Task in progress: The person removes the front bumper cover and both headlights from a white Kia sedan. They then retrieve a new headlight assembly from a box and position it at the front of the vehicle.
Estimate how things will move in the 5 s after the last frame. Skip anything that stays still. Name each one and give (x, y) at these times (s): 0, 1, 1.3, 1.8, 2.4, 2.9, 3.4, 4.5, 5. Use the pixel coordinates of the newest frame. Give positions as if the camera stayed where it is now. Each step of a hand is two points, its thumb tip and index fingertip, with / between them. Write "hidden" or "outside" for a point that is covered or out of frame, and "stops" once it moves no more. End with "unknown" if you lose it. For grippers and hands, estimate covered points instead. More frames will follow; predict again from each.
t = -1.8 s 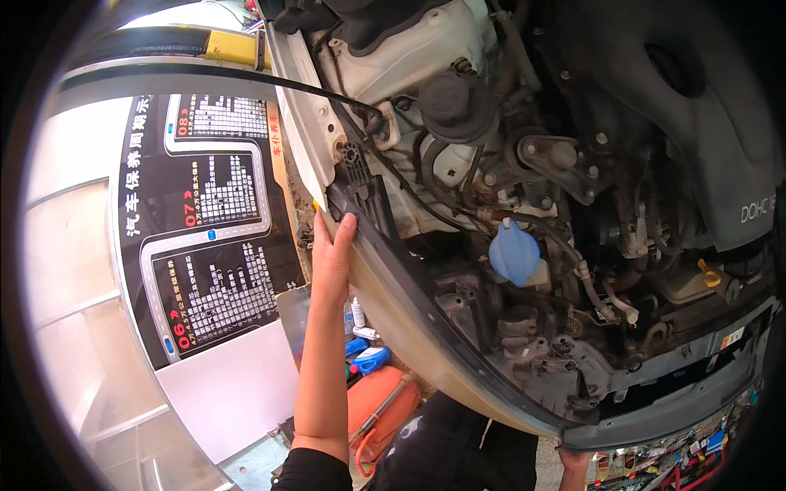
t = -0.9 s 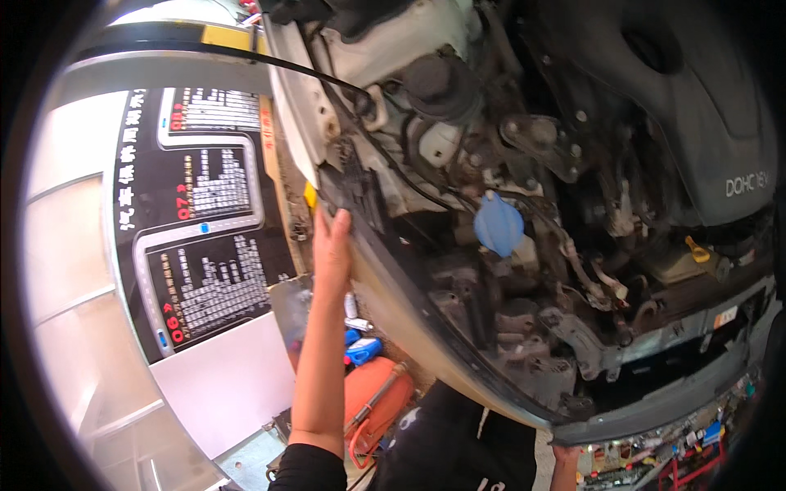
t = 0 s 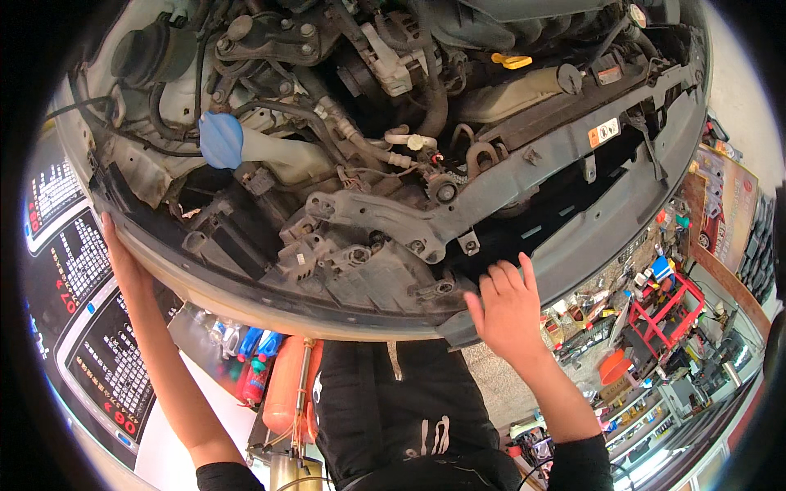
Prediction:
old yellowed headlight assembly: (276, 280) (252, 297) (245, 291) (245, 286) (219, 294) (189, 306) (179, 388) (430, 465) (544, 433)
left hand: (105, 217)/(122, 203) (120, 258)/(124, 242) (124, 257)/(133, 243) (126, 264)/(135, 240) (98, 301)/(114, 265) (56, 314)/(69, 273) (68, 365)/(77, 318) (258, 423)/(274, 389) (521, 415)/(510, 370)
right hand: (475, 304)/(484, 294) (495, 294)/(501, 293) (491, 278)/(493, 273) (454, 284)/(471, 286) (436, 280)/(447, 283) (381, 282)/(391, 286) (357, 421)/(374, 413) (521, 454)/(523, 456) (565, 439)/(562, 444)

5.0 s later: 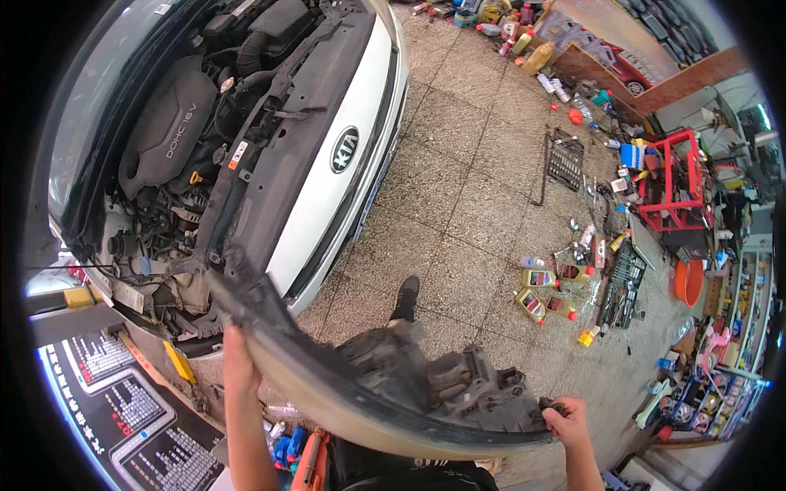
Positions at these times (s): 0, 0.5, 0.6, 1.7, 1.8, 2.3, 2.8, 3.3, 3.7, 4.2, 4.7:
old yellowed headlight assembly: (383, 395) (508, 288) (514, 269) (482, 222) (481, 220) (478, 215) (480, 215) (492, 213) stops
left hand: (225, 323)/(246, 309) (419, 216)/(394, 205) (432, 214)/(409, 204) (421, 195)/(414, 199) (421, 193)/(413, 198) (438, 180)/(427, 185) (439, 175)/(428, 182) (434, 272)/(423, 274) (446, 358)/(438, 360) (439, 418)/(437, 417) (450, 445)/(448, 444)
right hand: (543, 411)/(549, 419) (608, 312)/(612, 321) (608, 293)/(611, 300) (538, 214)/(541, 220) (536, 213)/(540, 219) (536, 213)/(538, 218) (535, 212)/(538, 218) (546, 276)/(549, 279) (562, 332)/(558, 336) (574, 370)/(573, 371) (576, 384)/(574, 379)

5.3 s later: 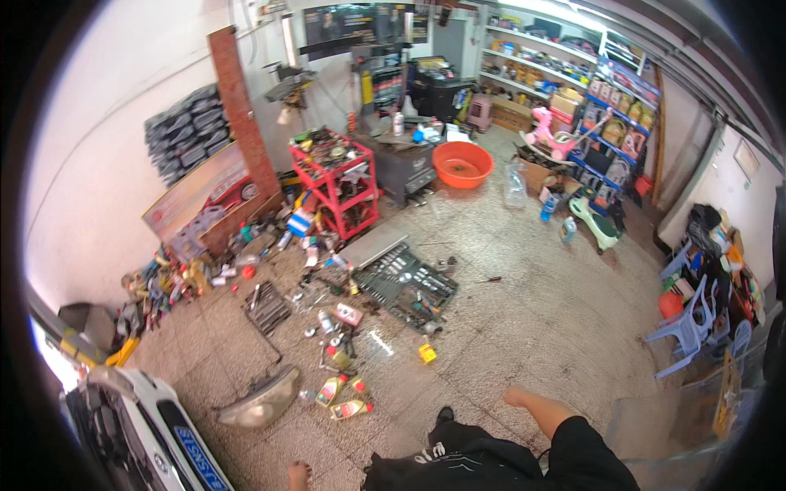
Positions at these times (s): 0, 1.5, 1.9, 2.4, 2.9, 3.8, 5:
left hand: (306, 463)/(303, 465) (466, 239)/(462, 239) (479, 249)/(470, 254) (461, 157)/(458, 160) (471, 149)/(469, 153) (468, 112)/(468, 114) (491, 109)/(488, 108)
right hand: (503, 400)/(504, 400) (581, 285)/(581, 290) (562, 211)/(562, 215) (540, 169)/(542, 173) (522, 138)/(523, 141) (530, 124)/(531, 125) (515, 116)/(517, 117)

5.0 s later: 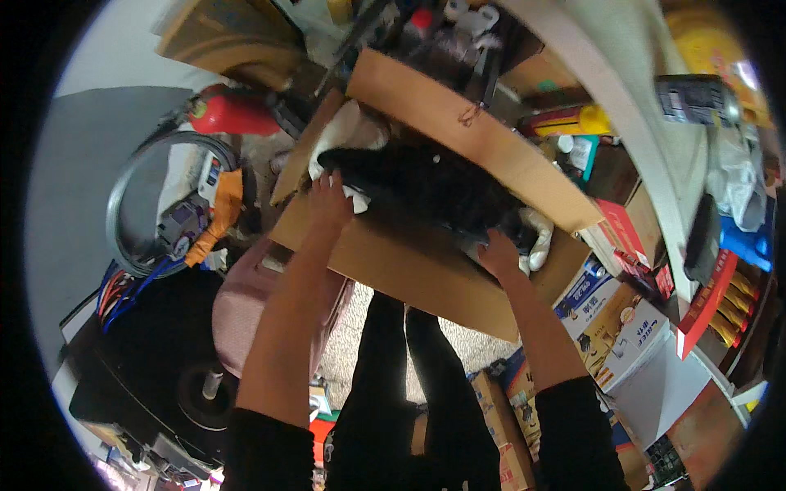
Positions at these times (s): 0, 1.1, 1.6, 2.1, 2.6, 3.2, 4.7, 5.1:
new plastic-wrapped headlight assembly: (424, 190) (417, 205) (411, 226) (351, 460) hidden hidden outside outside
left hand: (348, 200)/(335, 177) (347, 197)/(353, 187) (357, 267)/(359, 261) unknown
right hand: (481, 245)/(490, 235) (496, 257)/(497, 256) (503, 272)/(504, 272) (503, 340)/(504, 326) (546, 257)/(480, 242) unknown

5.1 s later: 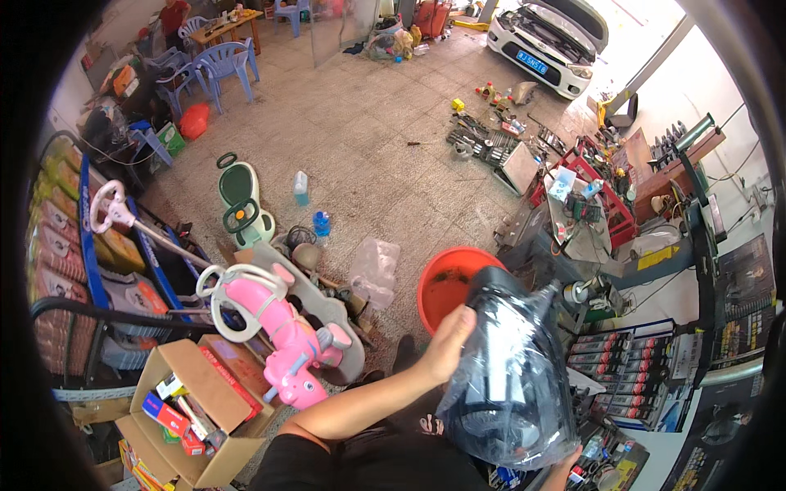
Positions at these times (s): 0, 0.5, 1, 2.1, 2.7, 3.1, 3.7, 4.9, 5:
new plastic-wrapped headlight assembly: (510, 374) (482, 274) (478, 203) (434, 100) (426, 57) (413, 45) (406, 17) outside outside
left hand: (466, 309)/(493, 312) (367, 200)/(395, 194) (349, 153)/(364, 150) (335, 71)/(347, 70) (350, 43)/(354, 43) (343, 35)/(348, 34) (347, 3)/(353, 3) outside outside
right hand: (576, 436)/(570, 430) (616, 308)/(607, 303) (605, 230)/(594, 228) (531, 117)/(523, 120) (495, 62)/(492, 65) (479, 47)/(475, 51) (473, 29)/(469, 31) (495, 14)/(491, 17) (497, 15)/(494, 18)

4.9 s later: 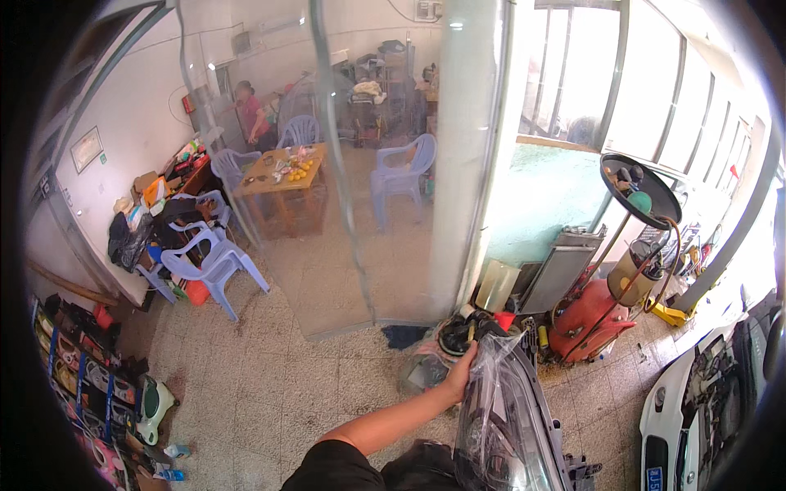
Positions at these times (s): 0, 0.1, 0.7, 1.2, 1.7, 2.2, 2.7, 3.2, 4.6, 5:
new plastic-wrapped headlight assembly: (510, 436) (529, 424) (623, 405) (668, 388) (687, 378) (707, 359) (713, 357) (716, 345) (692, 366) (689, 372)
left hand: (473, 343)/(493, 350) (501, 335)/(520, 342) (576, 326)/(584, 328) (645, 298)/(651, 300) (682, 295)/(687, 302) (702, 282)/(703, 288) (709, 284)/(709, 290) (720, 298)/(721, 306) (711, 335)/(709, 343) (709, 342)/(706, 351)
right hand: outside outside (681, 454)/(677, 446) (686, 467)/(682, 465) (685, 480)/(681, 477) (702, 450)/(699, 448) (709, 439)/(705, 438) (708, 430)/(702, 432) (658, 443)/(656, 440) (655, 446)/(651, 443)

